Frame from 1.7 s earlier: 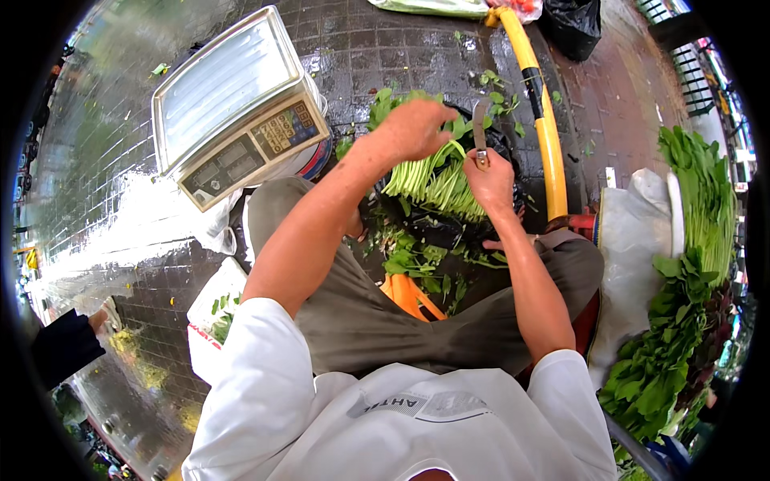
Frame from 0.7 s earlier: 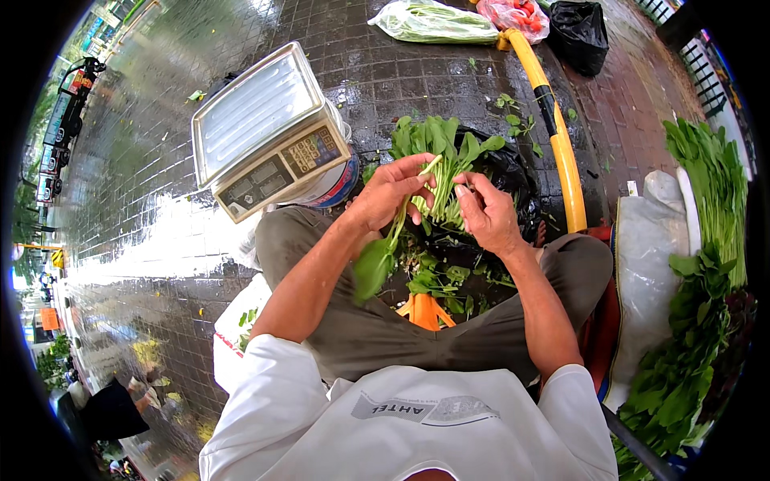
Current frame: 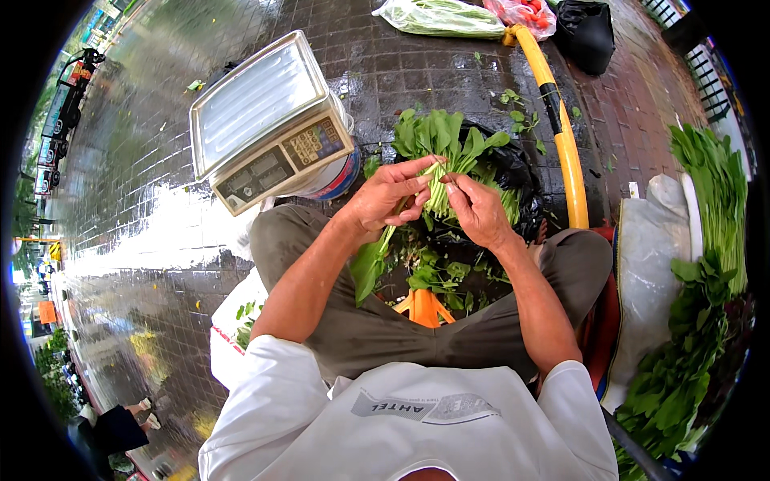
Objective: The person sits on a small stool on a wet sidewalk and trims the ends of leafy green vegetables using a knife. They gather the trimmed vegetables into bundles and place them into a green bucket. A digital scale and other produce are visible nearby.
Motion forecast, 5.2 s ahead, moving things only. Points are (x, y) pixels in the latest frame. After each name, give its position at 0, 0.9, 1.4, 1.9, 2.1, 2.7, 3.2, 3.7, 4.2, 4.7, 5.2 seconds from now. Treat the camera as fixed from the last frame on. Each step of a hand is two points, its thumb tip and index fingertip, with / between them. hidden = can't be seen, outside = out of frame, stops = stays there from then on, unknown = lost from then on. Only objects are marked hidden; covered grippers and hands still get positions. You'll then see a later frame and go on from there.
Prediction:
curved knife with wooden handle: (450, 178) (414, 152) (395, 130) (432, 129) (448, 129) (497, 130) (484, 140) (442, 146) (427, 151) (409, 144) (387, 127)
small bunch of leafy green stalks: (387, 233) (358, 238) (363, 217) (372, 212) (371, 213) (406, 128) (409, 227) (385, 227) (378, 232) (368, 230) (354, 215)
left hand: (424, 178)/(440, 161) (391, 161)/(408, 142) (352, 132)/(357, 119) (373, 125)/(382, 130) (377, 126)/(386, 133) (412, 128)/(417, 125) (452, 166)/(464, 160) (413, 155)/(426, 143) (403, 158)/(417, 146) (386, 153)/(401, 142) (344, 128)/(355, 133)
right hand: (450, 189)/(447, 180) (418, 164)/(415, 159) (403, 144)/(389, 111) (429, 204)/(444, 201) (431, 205)/(444, 202) (486, 142)/(489, 147) (466, 145)/(466, 155) (444, 161)/(454, 173) (431, 166)/(441, 175) (410, 158)/(420, 163) (395, 136)/(379, 106)

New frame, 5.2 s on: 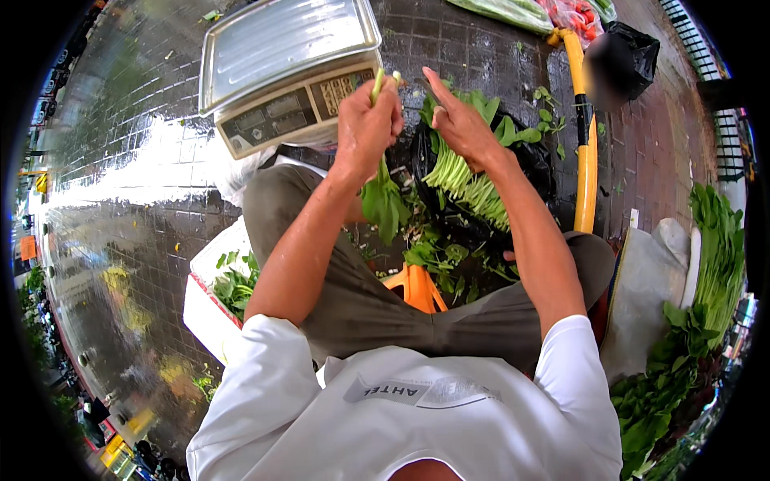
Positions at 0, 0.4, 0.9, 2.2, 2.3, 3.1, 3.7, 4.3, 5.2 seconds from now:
curved knife with wooden handle: (434, 96) hidden hidden (523, 132) (518, 131) (466, 130) (446, 97) (476, 105) (517, 120)
small bunch of leafy green stalks: (383, 184) (391, 185) (398, 187) (427, 206) (427, 205) (408, 206) (379, 188) (379, 187) (393, 188)
left hand: (393, 86)/(403, 94) (409, 83)/(412, 93) (431, 95)/(427, 110) (482, 143)/(489, 140) (480, 140)/(487, 136) (446, 136)/(459, 129) (403, 100)/(412, 101) (409, 87)/(408, 105) (446, 105)/(444, 121)
right hand: (441, 108)/(431, 72) (450, 177)/(461, 171) (455, 188)/(463, 183) (515, 139)/(501, 144) (512, 141)/(499, 146) (464, 147)/(464, 144) (443, 108)/(435, 75) (451, 185)/(457, 176) (498, 122)/(500, 127)

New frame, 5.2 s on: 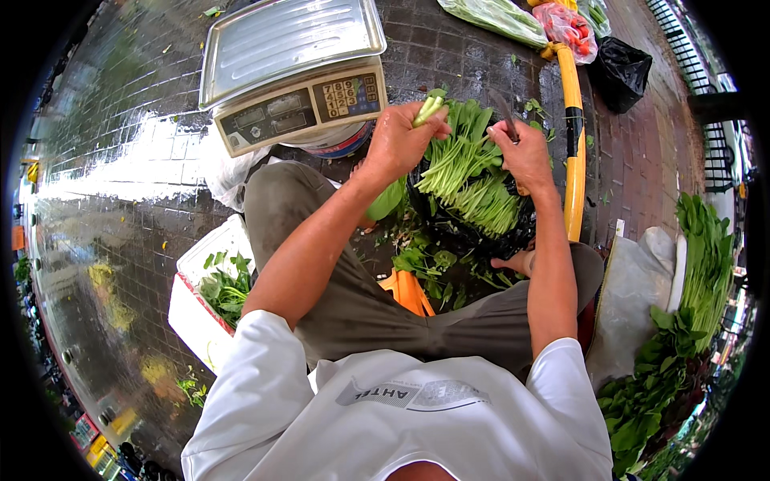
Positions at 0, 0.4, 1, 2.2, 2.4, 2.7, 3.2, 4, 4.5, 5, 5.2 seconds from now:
curved knife with wooden handle: (511, 129) (492, 124) (460, 127) (425, 156) (422, 165) (446, 154) (517, 124) (490, 131) (469, 138) (457, 127) (447, 111)
small bunch of leafy green stalks: (391, 190) (397, 196) (407, 196) (379, 183) (378, 184) (379, 186) (407, 182) (416, 199) (412, 200) (407, 201) (397, 193)
left hand: (446, 112)/(443, 127) (458, 140)/(459, 145) (441, 122)/(448, 128) (408, 91)/(411, 107) (409, 94)/(410, 113) (413, 94)/(412, 114) (440, 107)/(440, 123) (452, 135)/(457, 140) (451, 134)/(464, 130) (440, 134)/(453, 132) (416, 116)/(426, 114)
right hand: (493, 130)/(495, 135) (469, 125)/(467, 129) (454, 134)/(455, 139) (427, 166)/(430, 165) (427, 174)/(427, 171) (434, 164)/(434, 161) (487, 126)/(485, 125) (473, 134)/(467, 136) (466, 145)/(460, 145) (453, 137)/(444, 122) (442, 119)/(435, 103)

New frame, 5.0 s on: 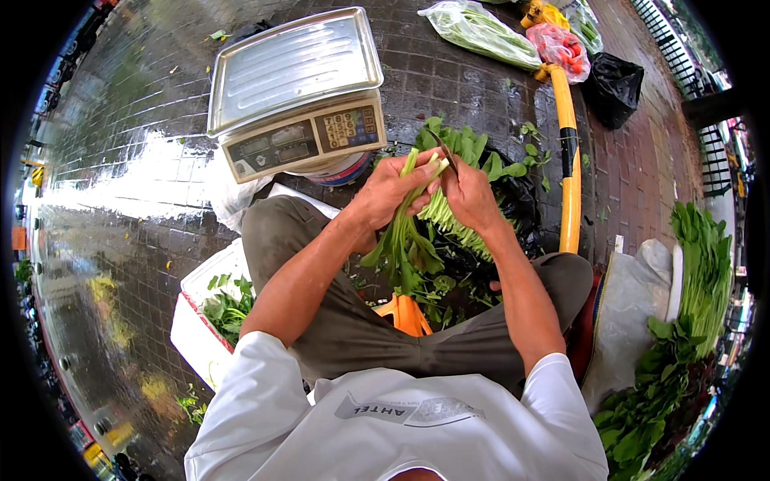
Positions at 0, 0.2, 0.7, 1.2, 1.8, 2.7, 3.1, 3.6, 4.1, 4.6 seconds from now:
curved knife with wooden handle: (449, 156) (440, 141) hidden hidden (462, 151) (456, 140) (434, 143) (435, 148) (430, 152) (425, 153)
small bunch of leafy green stalks: (402, 228) (393, 221) (379, 208) (377, 209) (374, 212) (390, 215) (390, 210) (386, 211) stops
left hand: (432, 164)/(445, 161) (409, 147)/(419, 145) (392, 125)/(388, 134) (398, 129)/(392, 138) (406, 133)/(405, 143) (422, 154)/(419, 142) (411, 147)/(417, 140) (408, 149)/(417, 143) (406, 156)/(414, 151) (405, 153)/(411, 166)
right hand: (444, 166)/(436, 152) (435, 149)/(428, 133) (432, 174)/(433, 168) (436, 214)/(431, 211) (447, 154)/(451, 151) (433, 142)/(427, 147) (429, 152)/(424, 160) (427, 154)/(425, 165) (420, 157)/(417, 169) (415, 155)/(417, 170)

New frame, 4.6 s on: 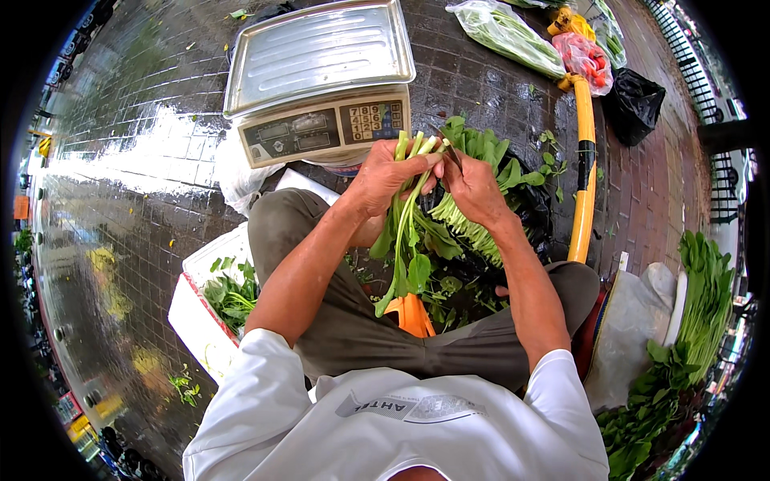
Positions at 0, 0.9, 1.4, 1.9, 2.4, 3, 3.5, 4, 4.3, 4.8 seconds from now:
curved knife with wooden handle: (454, 155) (437, 146) (437, 153) (439, 145) (439, 157) (437, 159) hidden hidden hidden hidden
small bunch of leafy green stalks: (405, 216) (392, 215) (401, 218) (396, 215) (398, 216) (392, 206) (398, 194) (410, 192) (411, 196) (421, 206)
left hand: (435, 154)/(439, 168) (425, 143)/(412, 155) (422, 140)/(415, 153) (425, 138)/(409, 148) (424, 144)/(404, 143) (424, 143)/(403, 141) (413, 119)/(403, 133) (422, 115)/(416, 137) (430, 118)/(422, 140) (467, 135)/(450, 150)
right hand: (444, 157)/(443, 172) (445, 162)/(452, 160) (432, 166)/(426, 171) (449, 163)/(452, 155) (453, 177)/(454, 167) (452, 178)/(457, 175) (481, 167)/(485, 176) (451, 214)/(462, 221) (449, 220)/(464, 225) (501, 202)/(505, 207)

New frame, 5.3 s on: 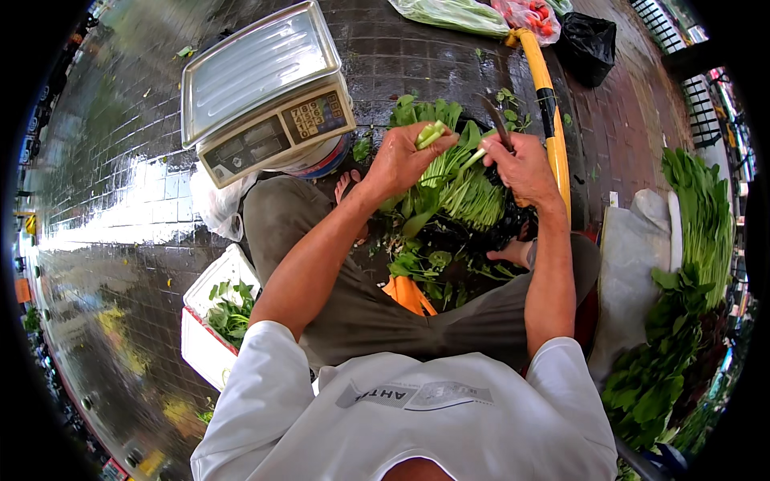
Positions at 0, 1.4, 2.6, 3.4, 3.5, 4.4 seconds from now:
curved knife with wooden handle: (502, 130) (426, 140) (399, 160) (439, 158) (447, 163) (461, 139)
small bunch of leafy green stalks: (407, 195) (386, 211) (353, 189) (349, 193) (350, 193) (356, 200)
left hand: (450, 142)/(448, 139) (408, 144)/(418, 132) (356, 113)/(360, 130) (364, 114)/(363, 134) (366, 114)/(364, 134) (388, 124)/(384, 134)
right hand: (486, 141)/(486, 152) (423, 147)/(419, 151) (402, 167)/(395, 147) (435, 166)/(437, 149) (436, 169)/(439, 154) (448, 139)/(455, 136)

